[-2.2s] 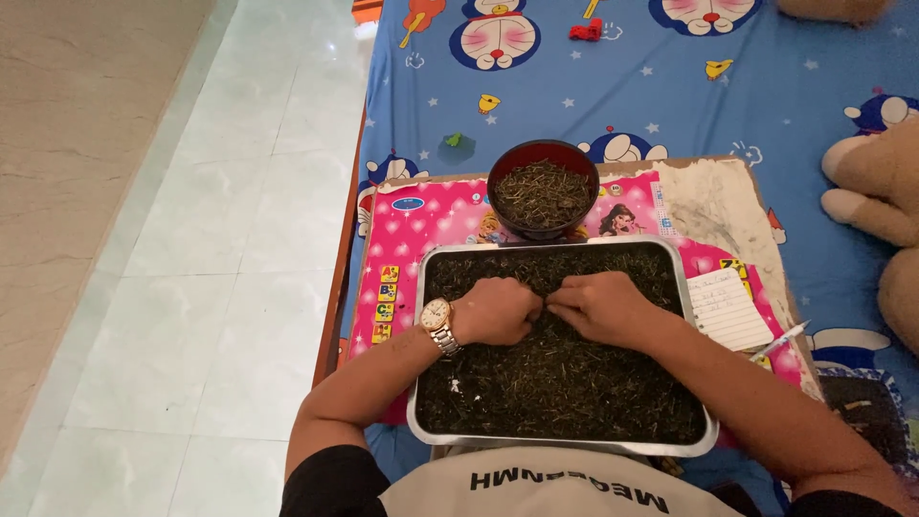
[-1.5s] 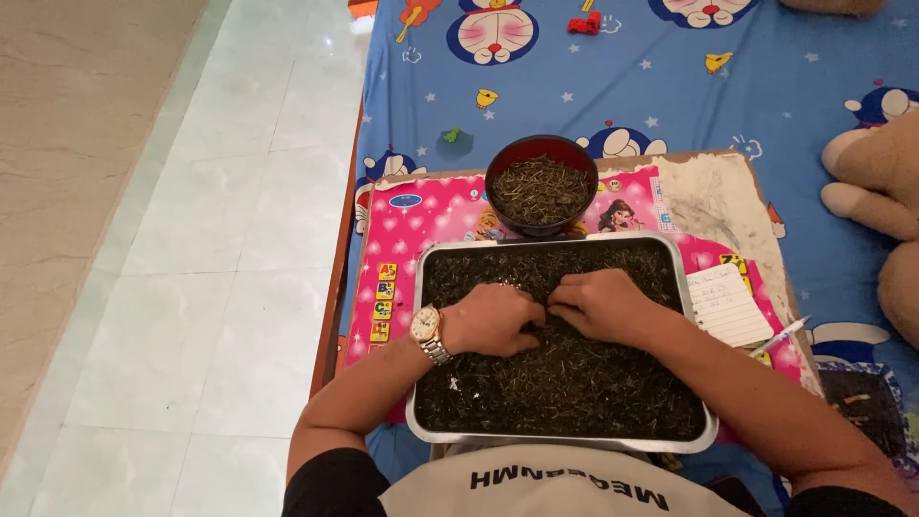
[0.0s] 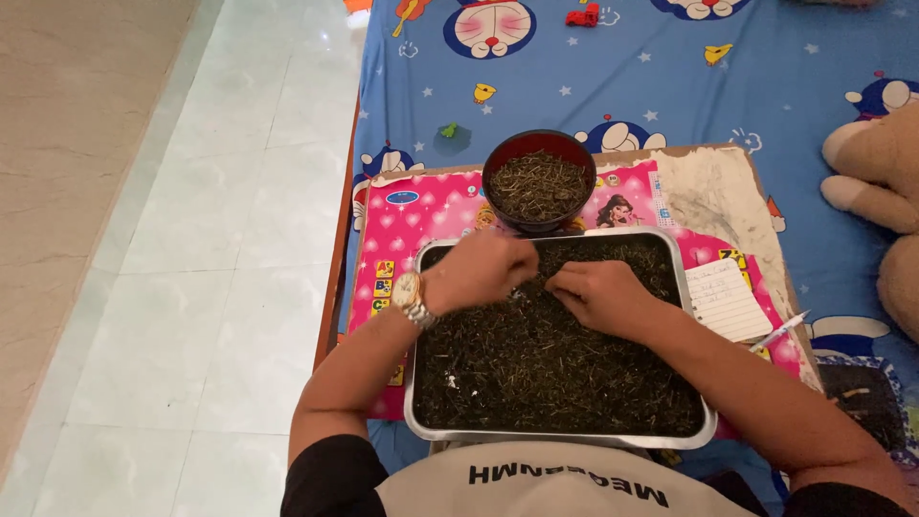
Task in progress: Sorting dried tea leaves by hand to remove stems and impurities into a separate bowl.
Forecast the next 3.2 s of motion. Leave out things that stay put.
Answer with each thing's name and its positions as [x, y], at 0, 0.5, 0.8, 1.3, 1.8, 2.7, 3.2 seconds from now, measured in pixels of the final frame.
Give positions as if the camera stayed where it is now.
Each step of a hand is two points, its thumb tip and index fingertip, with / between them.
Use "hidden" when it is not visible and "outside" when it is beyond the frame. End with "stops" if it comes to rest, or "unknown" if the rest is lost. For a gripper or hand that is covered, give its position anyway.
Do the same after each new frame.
dried tea stem: [534, 269] [539, 209] hidden hidden hidden hidden hidden
left hand: [532, 271]/[531, 273] [537, 220]/[537, 210] [508, 303]/[509, 295] [531, 358]/[532, 313] [513, 308]/[525, 284] [503, 319]/[505, 300] [523, 290]/[527, 286]
right hand: [554, 288]/[555, 292] [553, 287]/[554, 291] [558, 255]/[555, 254] [556, 330]/[554, 279] [565, 316]/[548, 285] [587, 326]/[571, 270] [560, 291]/[559, 287]

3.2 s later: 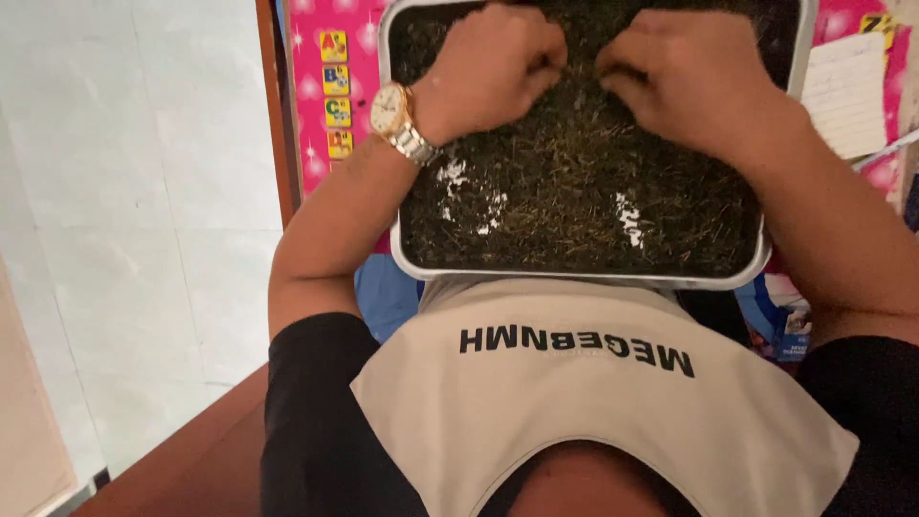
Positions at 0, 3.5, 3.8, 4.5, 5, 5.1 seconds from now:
left hand: [549, 74]/[556, 67] [480, 90]/[472, 67] [460, 143]/[463, 118] [499, 81]/[508, 77] [497, 132]/[503, 99] [499, 135]/[505, 104]

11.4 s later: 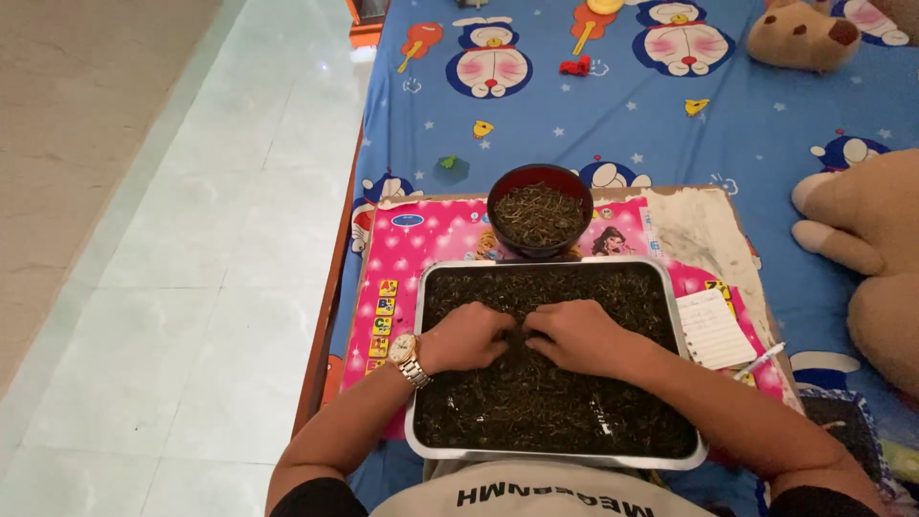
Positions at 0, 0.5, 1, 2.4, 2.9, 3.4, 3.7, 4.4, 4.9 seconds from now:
left hand: [504, 343]/[516, 332] [519, 337]/[521, 317] [521, 315]/[529, 309] [518, 297]/[514, 296] [522, 240]/[528, 244] [535, 312]/[537, 300] [531, 313]/[528, 307] [525, 320]/[525, 312] [540, 296]/[545, 265]
right hand: [531, 340]/[526, 328] [540, 329]/[547, 309] [552, 308]/[552, 308] [556, 319]/[555, 312] [553, 311]/[555, 297] [555, 313]/[554, 296] [555, 314]/[553, 305] [550, 317]/[552, 309] [546, 319]/[550, 308]

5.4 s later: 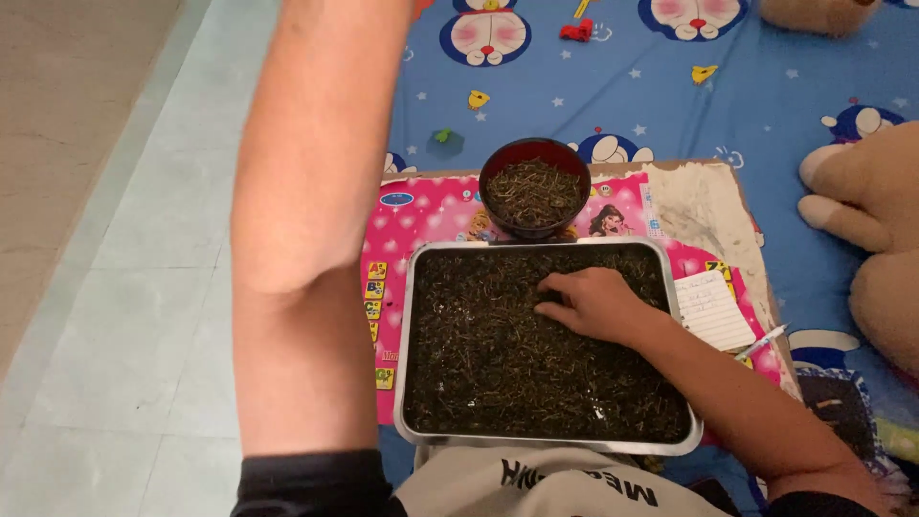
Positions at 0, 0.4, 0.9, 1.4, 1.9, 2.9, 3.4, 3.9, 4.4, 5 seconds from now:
dried tea stem: hidden hidden hidden hidden hidden [535, 292] [543, 273] [542, 275] [535, 208] hidden
right hand: [539, 303]/[541, 289] [539, 298]/[543, 289] [545, 290]/[550, 287] [544, 295]/[543, 290] [539, 300]/[541, 292] [543, 285]/[547, 284] [547, 277]/[551, 274] [544, 271]/[542, 268] [560, 255]/[561, 249] [550, 294]/[549, 282]

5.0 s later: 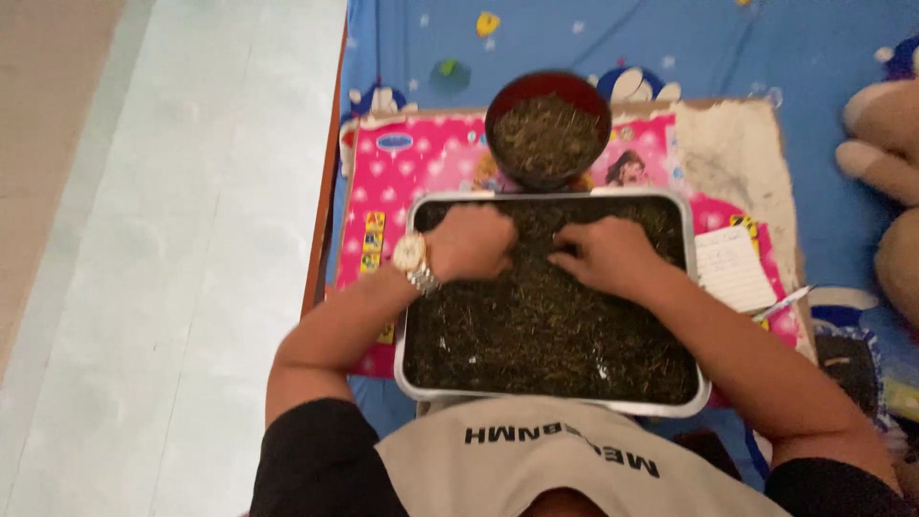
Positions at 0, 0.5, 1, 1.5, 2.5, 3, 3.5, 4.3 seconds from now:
dried tea stem: hidden hidden hidden [546, 251] [530, 194] hidden hidden hidden
left hand: [505, 265]/[494, 255] [493, 268]/[493, 267] [483, 270]/[484, 267] [537, 257]/[537, 243] [513, 194]/[515, 203] [484, 251]/[485, 255] [468, 249]/[464, 252] [448, 311]/[456, 309]
right hand: [561, 255]/[560, 243] [548, 266]/[549, 254] [556, 257]/[556, 255] [553, 248]/[547, 240] [572, 222]/[570, 213] [562, 246]/[555, 236] [557, 241]/[563, 240] [543, 258]/[538, 252]

